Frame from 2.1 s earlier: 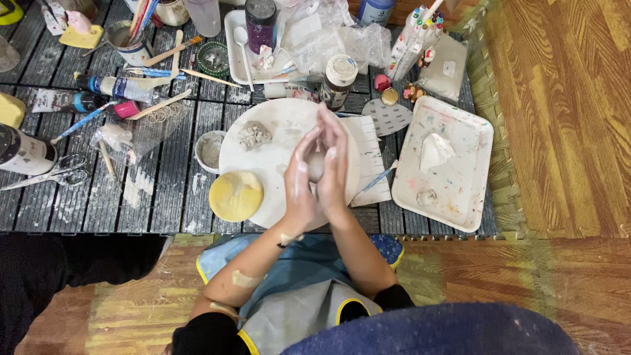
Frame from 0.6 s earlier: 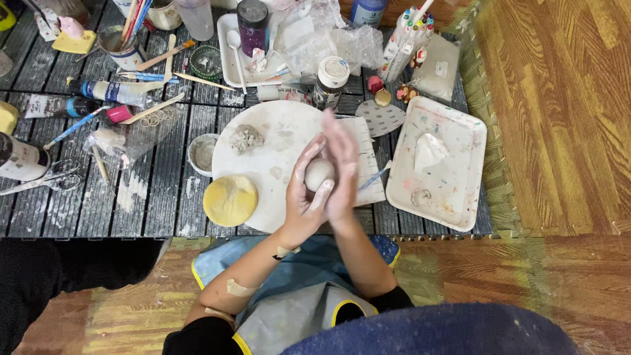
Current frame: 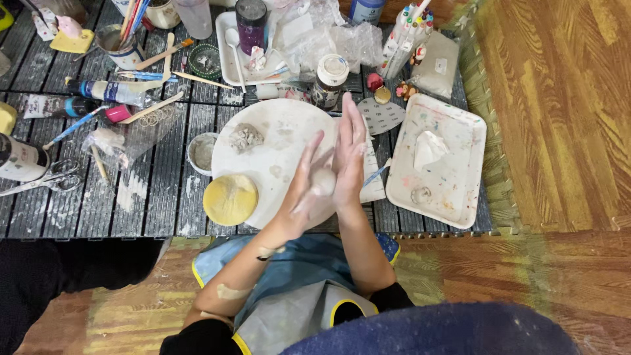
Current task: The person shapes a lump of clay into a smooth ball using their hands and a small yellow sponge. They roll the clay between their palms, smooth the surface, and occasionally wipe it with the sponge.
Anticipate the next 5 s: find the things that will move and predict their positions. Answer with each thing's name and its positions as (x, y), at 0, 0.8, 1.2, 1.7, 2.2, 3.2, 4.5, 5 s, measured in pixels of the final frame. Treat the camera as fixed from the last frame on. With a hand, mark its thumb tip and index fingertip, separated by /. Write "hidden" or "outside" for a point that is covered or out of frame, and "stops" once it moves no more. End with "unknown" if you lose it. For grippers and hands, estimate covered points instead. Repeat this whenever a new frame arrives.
smooth grey clay ball: (322, 182) (274, 207) (282, 198) (255, 207) (273, 198) hidden (304, 157) (316, 156)
left hand: (316, 190)/(313, 139) (290, 214)/(253, 164) (294, 212)/(248, 156) (270, 220)/(234, 164) (285, 215)/(255, 160) (310, 196)/(300, 161) (304, 185)/(286, 140) (299, 181)/(287, 147)
right hand: (364, 148)/(351, 106) (258, 181)/(258, 144) (268, 175)/(262, 138) (255, 196)/(244, 168) (329, 156)/(313, 140) (346, 157)/(335, 141) (316, 153)/(299, 142) (333, 149)/(309, 142)

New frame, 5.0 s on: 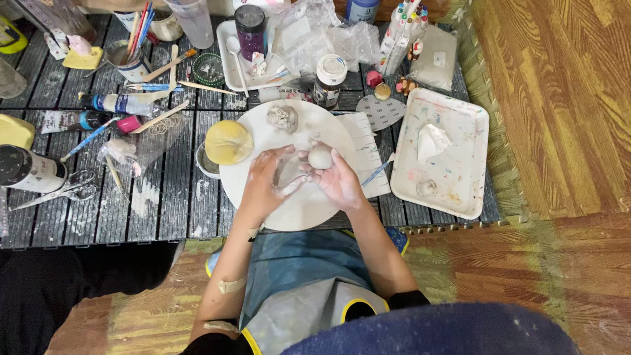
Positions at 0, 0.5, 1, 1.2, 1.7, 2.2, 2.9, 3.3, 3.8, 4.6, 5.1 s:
smooth grey clay ball: (320, 157) (322, 154) (316, 158) (305, 162) (300, 170) (309, 170) (312, 168) (308, 169) (307, 170) stops
left hand: (304, 182)/(291, 149) (304, 181)/(292, 150) (303, 180)/(290, 149) (301, 182)/(294, 150) (297, 183)/(292, 158) (307, 190)/(297, 156) (306, 191)/(303, 160) (310, 187)/(296, 161) (313, 189)/(297, 162) (313, 191)/(302, 153) (314, 190)/(296, 159)
right hand: (336, 149)/(312, 143) (335, 152)/(322, 138) (335, 152)/(313, 139) (314, 164)/(305, 146) (308, 172)/(297, 154) (322, 160)/(304, 155) (304, 188)/(305, 150) (305, 177)/(301, 154) (321, 158)/(301, 155) (323, 165)/(306, 149) (311, 176)/(304, 156)

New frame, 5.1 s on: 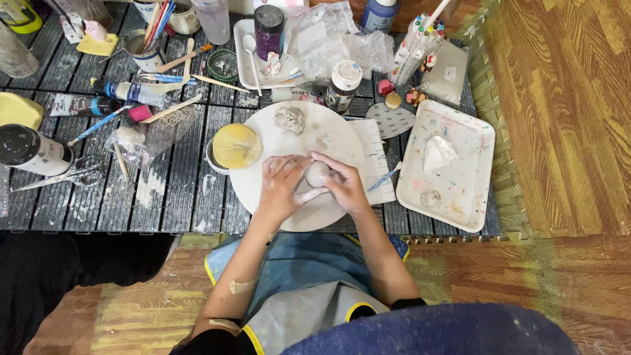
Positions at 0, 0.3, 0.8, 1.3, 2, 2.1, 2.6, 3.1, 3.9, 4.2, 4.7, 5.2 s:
left hand: (325, 191)/(309, 159) (323, 189)/(311, 153) (320, 187)/(309, 155) (317, 186)/(298, 150) (317, 187)/(301, 150) (320, 190)/(295, 146) (319, 187)/(311, 157) (315, 189)/(307, 157) stops
right hand: (321, 177)/(316, 157) (340, 159)/(321, 151) (317, 186)/(316, 156) (314, 183)/(315, 156) (317, 185)/(321, 154) (319, 183)/(323, 154) (329, 169)/(319, 156) (316, 183)/(316, 159) (312, 173)/(305, 154) (331, 165)/(308, 152) (327, 166)/(309, 153) (312, 187)/(313, 155)

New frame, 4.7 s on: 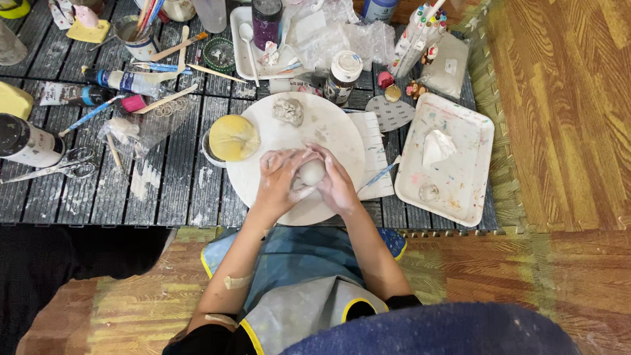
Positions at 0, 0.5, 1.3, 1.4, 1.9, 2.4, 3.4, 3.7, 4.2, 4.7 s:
left hand: (315, 188)/(309, 151) (317, 184)/(307, 148) (319, 188)/(313, 149) (320, 189)/(319, 151) (319, 190)/(321, 155) (319, 191)/(320, 154) (317, 191)/(318, 155) (317, 190)/(317, 156) (317, 191)/(318, 157) (320, 188)/(313, 149)
right hand: (327, 159)/(309, 145) (312, 180)/(313, 147) (336, 158)/(319, 143) (332, 159)/(315, 145) (331, 164)/(316, 144) (333, 166)/(316, 145) (327, 173)/(313, 146) (317, 185)/(314, 146) (321, 182)/(313, 148) (332, 165)/(316, 147)

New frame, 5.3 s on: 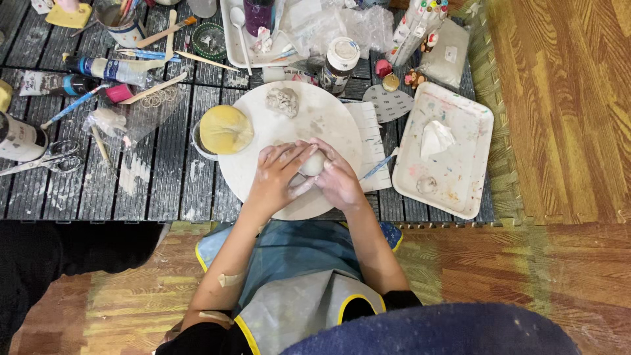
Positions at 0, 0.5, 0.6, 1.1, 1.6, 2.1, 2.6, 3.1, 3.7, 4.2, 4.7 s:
smooth grey clay ball: (312, 163) (313, 164) (315, 164) (314, 163) (313, 166) (315, 167) (316, 169) (311, 164) (309, 164) (312, 160) (319, 146)
left hand: (313, 180)/(311, 148) (315, 181)/(314, 148) (316, 181)/(310, 147) (315, 181)/(310, 149) (316, 184)/(315, 150) (315, 185)/(316, 152) (316, 189)/(314, 153) (309, 183)/(310, 153) (307, 180)/(306, 147) (307, 176)/(307, 149) (295, 159)/(297, 152)
right hand: (326, 163)/(311, 139) (324, 162)/(313, 140) (325, 160)/(314, 138) (313, 178)/(312, 139) (324, 165)/(315, 141) (328, 151)/(312, 138) (330, 150)/(301, 148) (331, 151)/(297, 152) (325, 163)/(302, 145) (331, 153)/(298, 151) (336, 138)/(304, 140)

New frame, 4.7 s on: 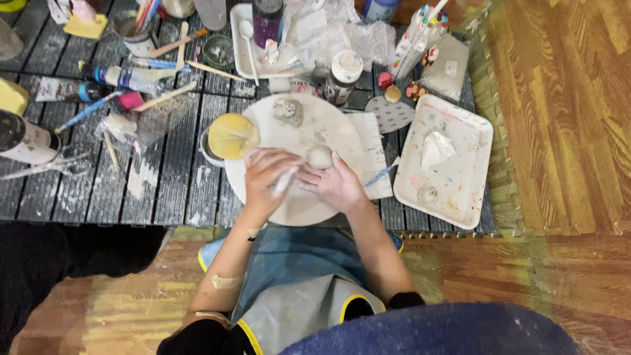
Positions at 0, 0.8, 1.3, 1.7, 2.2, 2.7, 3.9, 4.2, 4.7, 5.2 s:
smooth grey clay ball: (319, 157) (330, 122) (338, 96) stops
rough grey clay lump: (287, 111) (287, 106) (287, 104) (283, 65) (297, 92) (280, 76) (298, 72) (302, 58) (336, 69) (341, 63)
left hand: (297, 169)/(299, 163) (273, 95)/(272, 73) (248, 77)/(246, 62) (259, 81)/(248, 53) (317, 93)/(300, 73) (299, 60)/(283, 64) (283, 37)/(297, 52) (283, 18)/(296, 46) (327, 74)/(327, 37) (335, 89)/(326, 39)
right hand: (336, 150)/(306, 153) (304, 124)/(295, 95) (284, 110)/(292, 103) (281, 57)/(280, 61) (320, 61)/(288, 59) (313, 68)/(294, 69) (349, 45)/(338, 34) (327, 73)/(315, 65) (347, 57)/(334, 51) (345, 51)/(349, 57)

